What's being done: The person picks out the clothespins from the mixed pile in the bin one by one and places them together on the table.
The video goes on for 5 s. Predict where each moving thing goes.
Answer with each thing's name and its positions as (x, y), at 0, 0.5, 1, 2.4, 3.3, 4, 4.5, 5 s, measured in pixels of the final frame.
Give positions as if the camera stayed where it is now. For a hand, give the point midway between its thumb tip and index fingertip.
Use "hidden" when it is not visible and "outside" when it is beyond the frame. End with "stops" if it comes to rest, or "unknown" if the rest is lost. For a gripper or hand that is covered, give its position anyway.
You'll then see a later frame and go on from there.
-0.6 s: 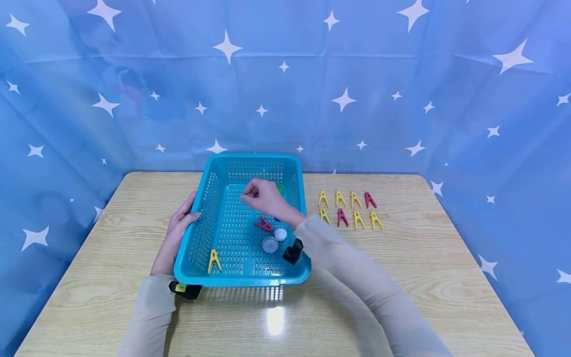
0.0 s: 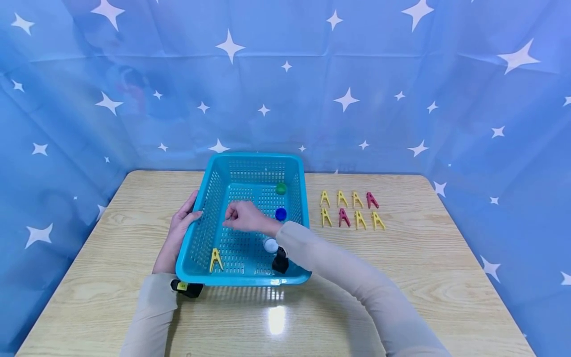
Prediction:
yellow clothespin: (216, 259) (216, 259) (215, 260) (221, 248) (227, 242) (230, 215) (247, 201) (273, 192)
right hand: (231, 225) (227, 245) (224, 256) (224, 249) (235, 244) (235, 218) (251, 204) (278, 196)

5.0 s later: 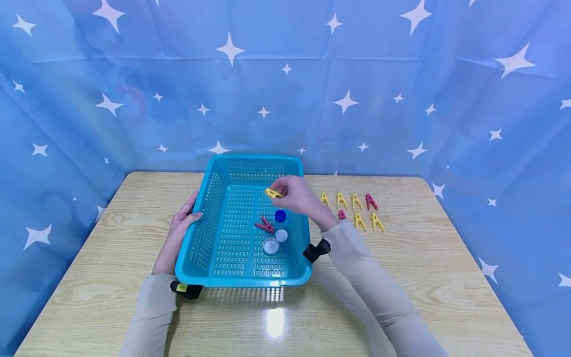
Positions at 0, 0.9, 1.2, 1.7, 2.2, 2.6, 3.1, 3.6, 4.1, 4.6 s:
yellow clothespin: (273, 193) (336, 196) (345, 208) (352, 222) (346, 232) (345, 236) (345, 242) stops
right hand: (278, 197) (341, 199) (351, 210) (359, 225) (354, 235) (354, 239) (352, 243) (351, 227) (334, 206) (306, 192)

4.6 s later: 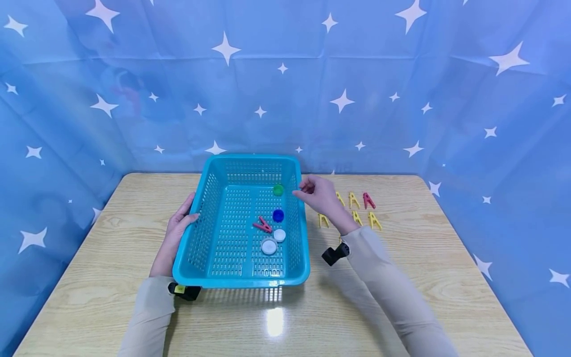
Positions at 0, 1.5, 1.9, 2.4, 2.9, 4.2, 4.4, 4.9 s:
red clothespin: (263, 226) (263, 226) (263, 226) (264, 227) (264, 228) (249, 232) (248, 233) (248, 238)
right hand: (303, 192) (254, 205) (256, 211) (263, 218) (262, 226) (251, 223) (253, 226) (254, 231)

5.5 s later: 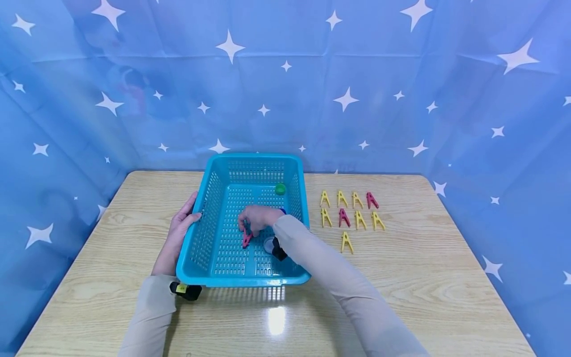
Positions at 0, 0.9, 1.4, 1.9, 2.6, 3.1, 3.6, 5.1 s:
red clothespin: (247, 238) (238, 214) (242, 200) (257, 194) (287, 182) (315, 185) (346, 188) (369, 235)
right hand: (256, 234) (248, 217) (252, 204) (266, 199) (295, 188) (323, 192) (353, 195) (377, 242)

